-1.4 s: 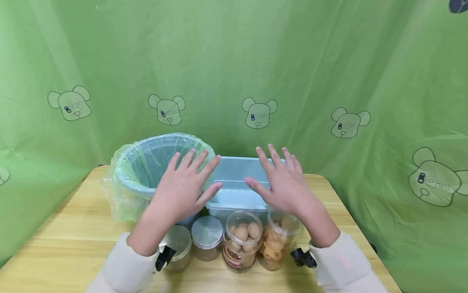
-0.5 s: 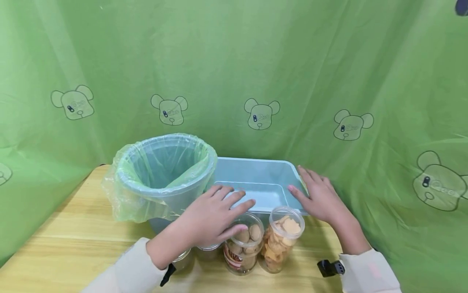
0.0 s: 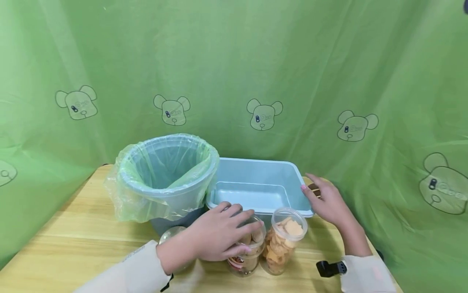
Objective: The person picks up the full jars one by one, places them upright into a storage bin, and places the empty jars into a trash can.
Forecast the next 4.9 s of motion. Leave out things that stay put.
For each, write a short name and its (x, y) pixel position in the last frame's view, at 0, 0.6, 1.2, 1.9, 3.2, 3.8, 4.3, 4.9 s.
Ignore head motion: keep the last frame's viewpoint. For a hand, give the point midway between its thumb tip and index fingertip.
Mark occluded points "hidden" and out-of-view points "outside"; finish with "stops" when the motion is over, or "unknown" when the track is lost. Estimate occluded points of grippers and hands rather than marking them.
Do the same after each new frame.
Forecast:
clear labeled jar of round brown snacks: (246, 247) (246, 247) (247, 252) (247, 253) (245, 247) (245, 234) (247, 205) (249, 176)
left hand: (269, 235) (273, 241) (274, 246) (273, 247) (275, 237) (275, 220) (276, 192) (278, 165)

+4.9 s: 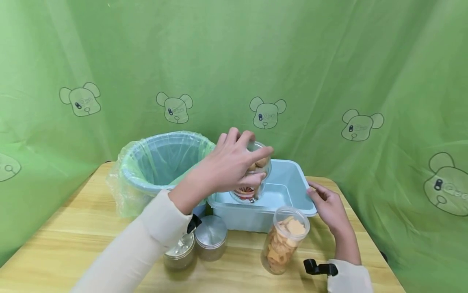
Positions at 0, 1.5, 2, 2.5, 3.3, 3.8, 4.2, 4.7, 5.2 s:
clear labeled jar of round brown snacks: (250, 173) (246, 188) (245, 188) (244, 189) hidden hidden (245, 191) stops
left hand: (280, 163) (272, 182) (271, 185) (269, 185) (276, 185) (290, 193) (304, 209) (319, 232) (321, 232)

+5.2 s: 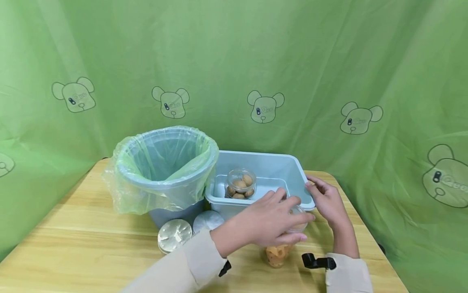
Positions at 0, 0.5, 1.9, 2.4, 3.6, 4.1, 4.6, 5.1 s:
tall clear jar of orange crackers: (282, 236) (282, 236) (300, 206) (296, 176) (278, 181) (275, 186) stops
left hand: (319, 226) (319, 227) (340, 190) (330, 160) (308, 172) (305, 182) stops

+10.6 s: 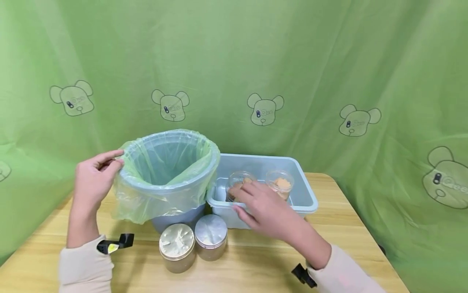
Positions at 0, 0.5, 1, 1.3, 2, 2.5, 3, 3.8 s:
empty jar with silver lid: (211, 237) (211, 237) (209, 239) (210, 241) (219, 248) (224, 246) (230, 230) hidden
right hand: (242, 199) (219, 231) (212, 239) (213, 241) (221, 250) (225, 249) (231, 233) unknown

